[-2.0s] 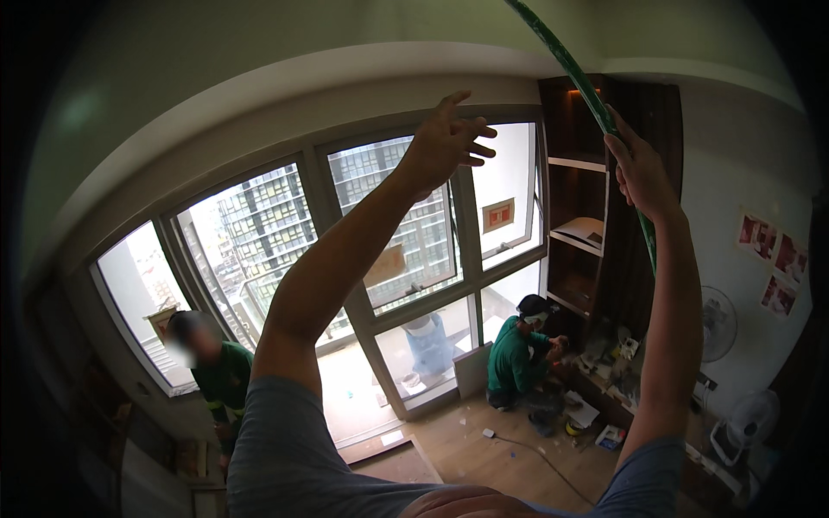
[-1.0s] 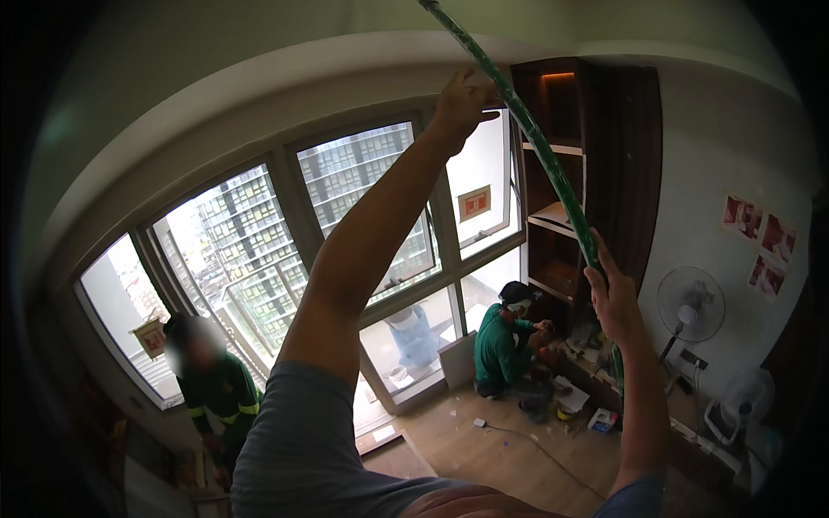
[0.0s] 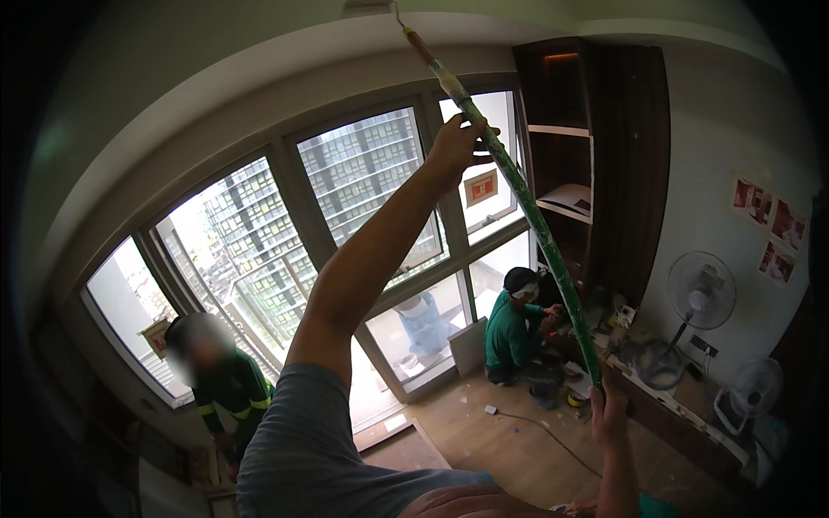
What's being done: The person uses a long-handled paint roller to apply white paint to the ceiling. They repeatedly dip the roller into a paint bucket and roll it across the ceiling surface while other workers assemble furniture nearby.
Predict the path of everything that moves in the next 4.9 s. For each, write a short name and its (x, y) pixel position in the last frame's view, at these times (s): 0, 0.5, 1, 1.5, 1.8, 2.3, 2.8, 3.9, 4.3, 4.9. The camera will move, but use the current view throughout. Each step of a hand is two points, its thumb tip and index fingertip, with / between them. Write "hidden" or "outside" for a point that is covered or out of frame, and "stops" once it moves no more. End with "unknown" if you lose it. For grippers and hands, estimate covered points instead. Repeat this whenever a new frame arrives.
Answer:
paint roller with long green pole: (514, 181) (559, 82) (556, 42) (553, 96) (543, 169) (543, 180) (559, 137) (577, 78) (566, 146) (553, 193)
left hand: (484, 117)/(488, 124) (468, 112)/(460, 96) (429, 112)/(422, 100) (469, 101)/(455, 93) (494, 96)/(494, 100) (509, 117)/(510, 115) (502, 108)/(485, 97) (454, 109)/(441, 96) (499, 106)/(484, 100) (525, 144)/(526, 141)
right hand: (595, 385)/(604, 355) (605, 174)/(608, 141) (578, 79)/(578, 59) (613, 232)/(619, 196) (614, 350)/(623, 319) (615, 379)/(622, 355) (617, 290)/(624, 256) (593, 113)/(593, 91) (617, 277)/(622, 246) (615, 386)/(623, 360)

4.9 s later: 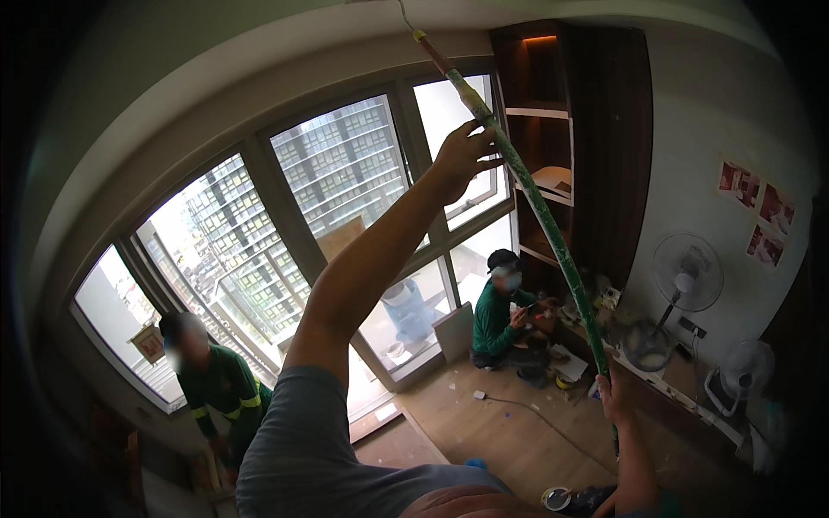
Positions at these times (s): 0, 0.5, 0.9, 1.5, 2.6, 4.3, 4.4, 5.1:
paint roller with long green pole: (525, 179) (506, 221) (476, 102) (479, 45) (435, 226) (330, 490) (330, 489) (342, 514)
left hand: (492, 129)/(494, 125) (441, 100)/(450, 106) (438, 79)/(436, 73) (398, 68)/(397, 63) (390, 157)/(399, 155) outside outside outside
right hand: (598, 374)/(606, 348) (566, 367)/(575, 335) (546, 249)/(553, 207) (497, 88)/(502, 62) (519, 417)/(529, 390) (350, 496)/(358, 493) (351, 495)/(358, 492) outside/(356, 512)

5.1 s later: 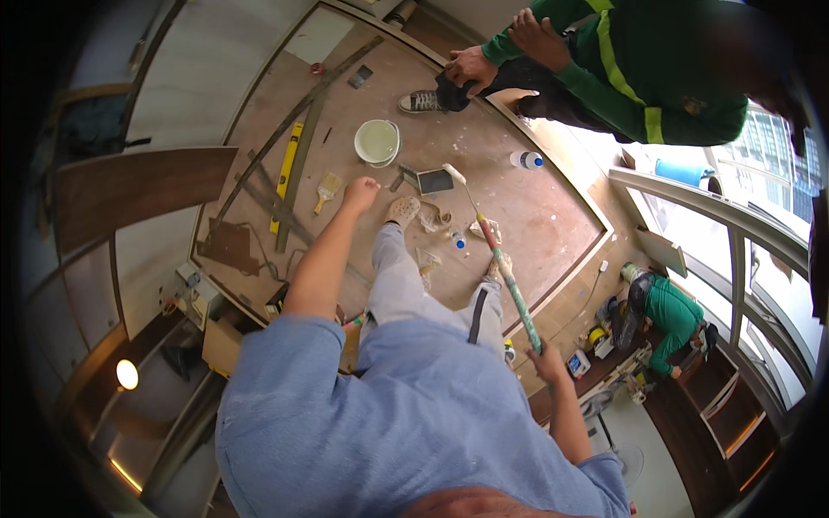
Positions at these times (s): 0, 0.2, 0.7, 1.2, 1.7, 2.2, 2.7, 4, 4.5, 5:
paint roller with long green pole: (521, 308) (500, 324) (476, 348) (469, 349) (465, 367) (487, 396) (498, 408) (515, 417) (528, 429) (551, 425)
green and white paint bucket: (377, 142) (377, 142) (376, 144) (380, 146) (387, 170) (433, 194) (516, 220) (620, 351) (592, 343) (605, 322)
left hand: (379, 187)/(374, 185) (395, 172)/(384, 164) (408, 163)/(390, 152) (373, 154)/(370, 151) (377, 166)/(373, 161) (440, 169)/(433, 177) (539, 203)/(536, 207) (636, 351)/(640, 351) (597, 341)/(599, 338) (605, 324)/(604, 317)
right hand: (527, 349)/(535, 336) (496, 361)/(504, 352) (460, 393)/(464, 389) (447, 391)/(452, 388) (440, 395)/(446, 394) (464, 408)/(473, 405) (478, 416)/(478, 413) (511, 422)/(504, 416) (524, 434)/(519, 436) (547, 429)/(544, 431)

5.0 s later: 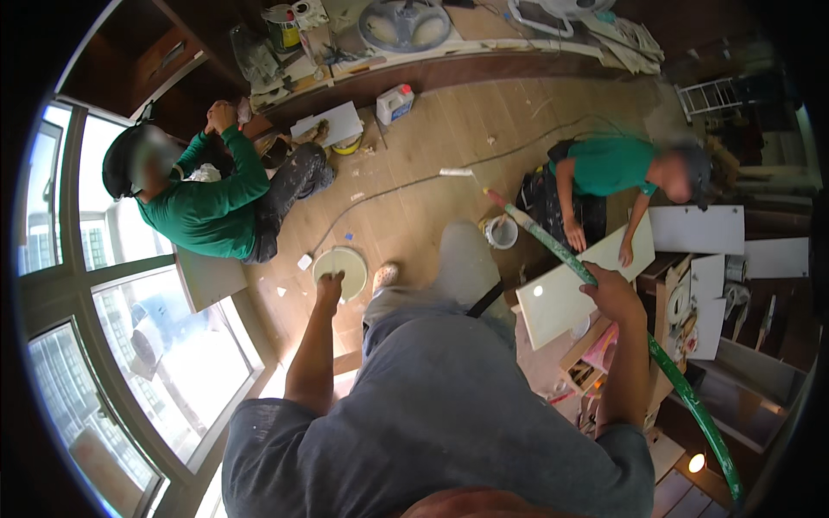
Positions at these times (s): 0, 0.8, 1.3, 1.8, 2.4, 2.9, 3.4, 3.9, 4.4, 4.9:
paint roller with long green pole: (567, 259) (547, 107) (487, 79) (474, 86) (458, 95) (438, 120) (458, 103) (467, 99) (462, 120) (435, 145)
green and white paint bucket: (341, 272) (357, 291) (407, 238) (427, 223) (390, 237) stops
left hand: (343, 271)/(340, 276) (343, 299)/(344, 309) (405, 237)/(407, 249) (423, 221)/(425, 228) (398, 226)/(396, 229) (475, 167)/(469, 173) (500, 173)/(498, 175) (544, 146)/(540, 147) (545, 174)/(544, 174) (553, 191)/(552, 189)
right hand: (584, 289)/(586, 262) (571, 114)/(558, 102) (523, 67)/(510, 68) (513, 66)/(500, 69) (518, 62)/(499, 61) (493, 71)/(469, 75) (486, 61)/(466, 71) (493, 60)/(469, 67) (482, 86)/(460, 95) (450, 123)/(434, 132)

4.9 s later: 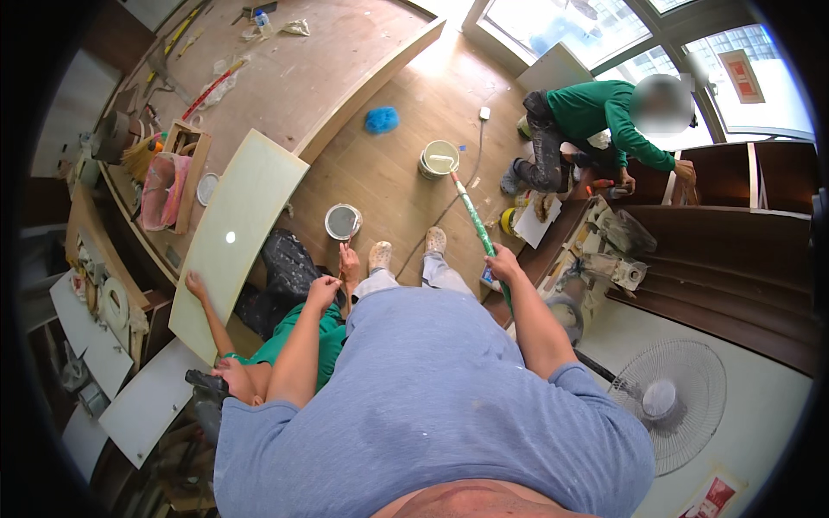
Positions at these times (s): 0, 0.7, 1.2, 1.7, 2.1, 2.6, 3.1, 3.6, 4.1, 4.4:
paint roller with long green pole: (482, 233) (483, 218) (476, 218) (475, 221) (474, 228) (480, 259) (489, 208) (652, 63) hidden hidden
left hand: (340, 283)/(340, 285) (330, 306)/(331, 308) (331, 282)/(333, 283) (325, 291)/(326, 292) (321, 284)/(322, 285) (341, 246)/(336, 246) (422, 198)/(420, 196) (596, 171)/(601, 137) (713, 122)/(711, 90) unknown
right hand: (485, 258)/(488, 245) (486, 242)/(488, 230) (480, 244)/(485, 230) (475, 248)/(481, 234) (477, 255)/(482, 237) (482, 288)/(483, 270) (490, 285)/(493, 265) (605, 207)/(623, 161) unknown

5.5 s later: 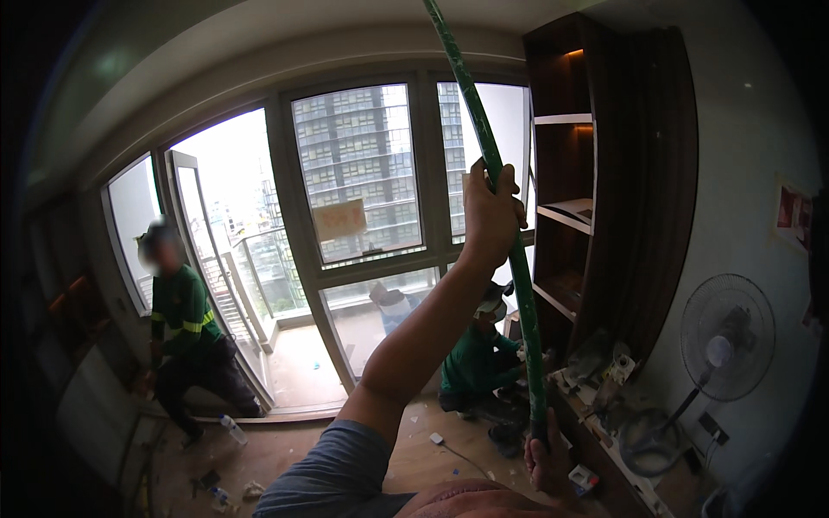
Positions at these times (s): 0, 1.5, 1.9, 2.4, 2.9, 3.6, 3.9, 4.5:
paint roller with long green pole: (490, 149) (495, 120) (474, 161) (458, 164) (467, 80) (468, 42) (454, 53) (468, 137)
left hand: (510, 167)/(503, 166) (476, 48)/(465, 23) (458, 86)/(448, 59) (451, 112)/(443, 76) (479, 64)/(457, 24) (472, 17)/outside (457, 21)/outside (442, 52)/(425, 29)
right hand: (533, 443)/(550, 408) (540, 375)/(557, 328) (525, 475)/(544, 442) (523, 481)/(541, 451) (515, 265)/(530, 215) (494, 138)/(509, 107) (494, 173)/(509, 135) (523, 426)/(543, 390)

